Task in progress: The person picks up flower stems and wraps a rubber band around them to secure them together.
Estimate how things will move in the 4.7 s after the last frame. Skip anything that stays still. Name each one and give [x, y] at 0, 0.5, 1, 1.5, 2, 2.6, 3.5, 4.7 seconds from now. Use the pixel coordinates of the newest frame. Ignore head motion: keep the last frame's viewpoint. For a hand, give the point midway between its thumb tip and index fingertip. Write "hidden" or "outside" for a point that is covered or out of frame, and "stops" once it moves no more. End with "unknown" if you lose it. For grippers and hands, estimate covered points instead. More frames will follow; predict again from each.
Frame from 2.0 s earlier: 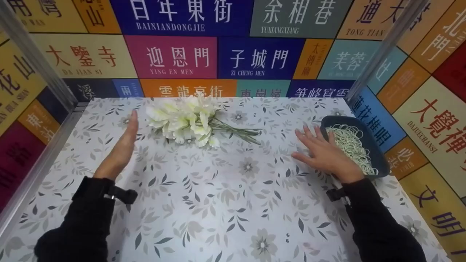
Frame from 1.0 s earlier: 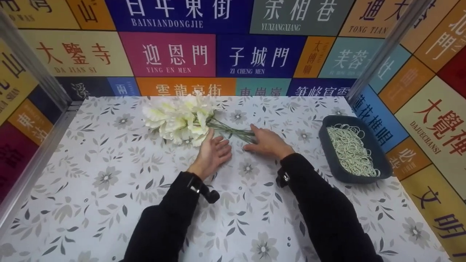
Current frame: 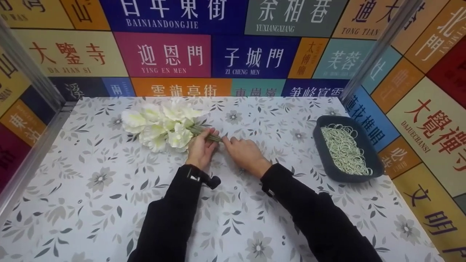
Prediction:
bunch of white flowers with green stems: [177, 129] [169, 131] [166, 134] [161, 136] [163, 140] [164, 140] [159, 139] [155, 139]
left hand: [214, 125] [201, 126] [195, 132] [192, 135] [195, 137] [197, 137] [191, 136] [189, 135]
right hand: [233, 140] [225, 147] [224, 163] [226, 167] [231, 167] [236, 169] [331, 121] [328, 148]

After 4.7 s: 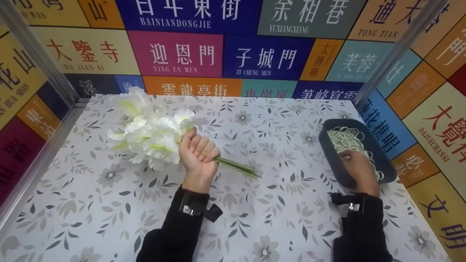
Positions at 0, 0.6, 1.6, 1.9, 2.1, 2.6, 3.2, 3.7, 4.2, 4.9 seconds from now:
bunch of white flowers with green stems: [165, 138] [165, 138] [163, 138] [164, 138] [165, 138] [166, 138] [172, 138] [177, 138] stops
pale rubber band: hidden hidden [322, 142] [301, 150] [287, 159] [266, 170] [260, 173] [259, 177] [260, 180] [263, 178]
left hand: [198, 135] [198, 136] [197, 135] [197, 136] [198, 135] [200, 136] [206, 137] [210, 138] stops
right hand: [340, 152] [344, 151] [328, 140] [309, 150] [296, 157] [274, 167] [268, 169] [265, 171] [262, 174] [271, 171]

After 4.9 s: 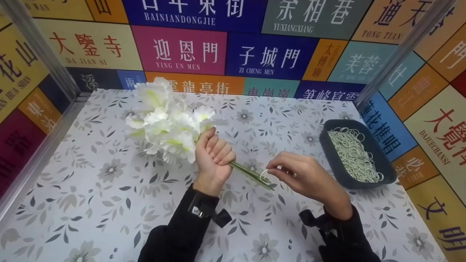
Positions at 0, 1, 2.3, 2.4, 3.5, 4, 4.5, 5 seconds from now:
bunch of white flowers with green stems: [183, 134] [179, 133] [198, 135] [200, 135] [190, 130] [161, 138] [156, 133] [200, 124]
pale rubber band: [265, 176] [266, 179] [253, 174] [253, 173] [254, 179] [231, 174] [241, 171] [264, 175]
left hand: [216, 136] [212, 135] [229, 140] [230, 141] [221, 139] [192, 136] [198, 136] [230, 146]
right hand: [273, 169] [276, 175] [258, 165] [259, 164] [255, 176] [232, 190] [254, 180] [273, 153]

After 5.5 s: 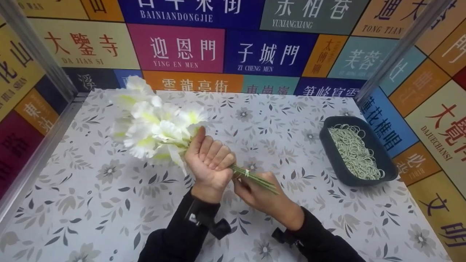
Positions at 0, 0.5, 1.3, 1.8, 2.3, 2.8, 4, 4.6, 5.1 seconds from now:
bunch of white flowers with green stems: [173, 132] [163, 135] [167, 131] [164, 133] [167, 131] [164, 131] [154, 133] [149, 130] [157, 126]
pale rubber band: [247, 173] [234, 168] [242, 168] [244, 165] [241, 170] [240, 172] [241, 161] [245, 164] [246, 169]
left hand: [207, 140] [198, 137] [205, 138] [205, 138] [207, 139] [208, 140] [195, 136] [195, 138] [199, 137]
right hand: [241, 177] [237, 189] [254, 178] [264, 166] [250, 180] [247, 191] [270, 164] [273, 166] [271, 169]

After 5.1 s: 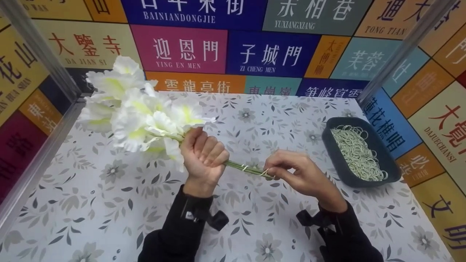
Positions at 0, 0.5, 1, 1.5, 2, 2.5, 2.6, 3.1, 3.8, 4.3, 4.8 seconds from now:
bunch of white flowers with green stems: [160, 127] [177, 124] [173, 127] [175, 128] [177, 128] [188, 119] [193, 116] [214, 112] [246, 109] [252, 130] [254, 134]
pale rubber band: [249, 170] [255, 177] [251, 175] [250, 174] [245, 174] [244, 180] [244, 182] [244, 185] [250, 173] hidden hidden
left hand: [202, 138] [215, 140] [211, 137] [212, 137] [214, 136] [223, 137] [226, 137] [242, 133] [254, 135] [257, 150] [257, 152]
right hand: [273, 170] [263, 171] [261, 174] [263, 163] [250, 175] [252, 186] [252, 189] [250, 189] [254, 177] [256, 186] [257, 190]

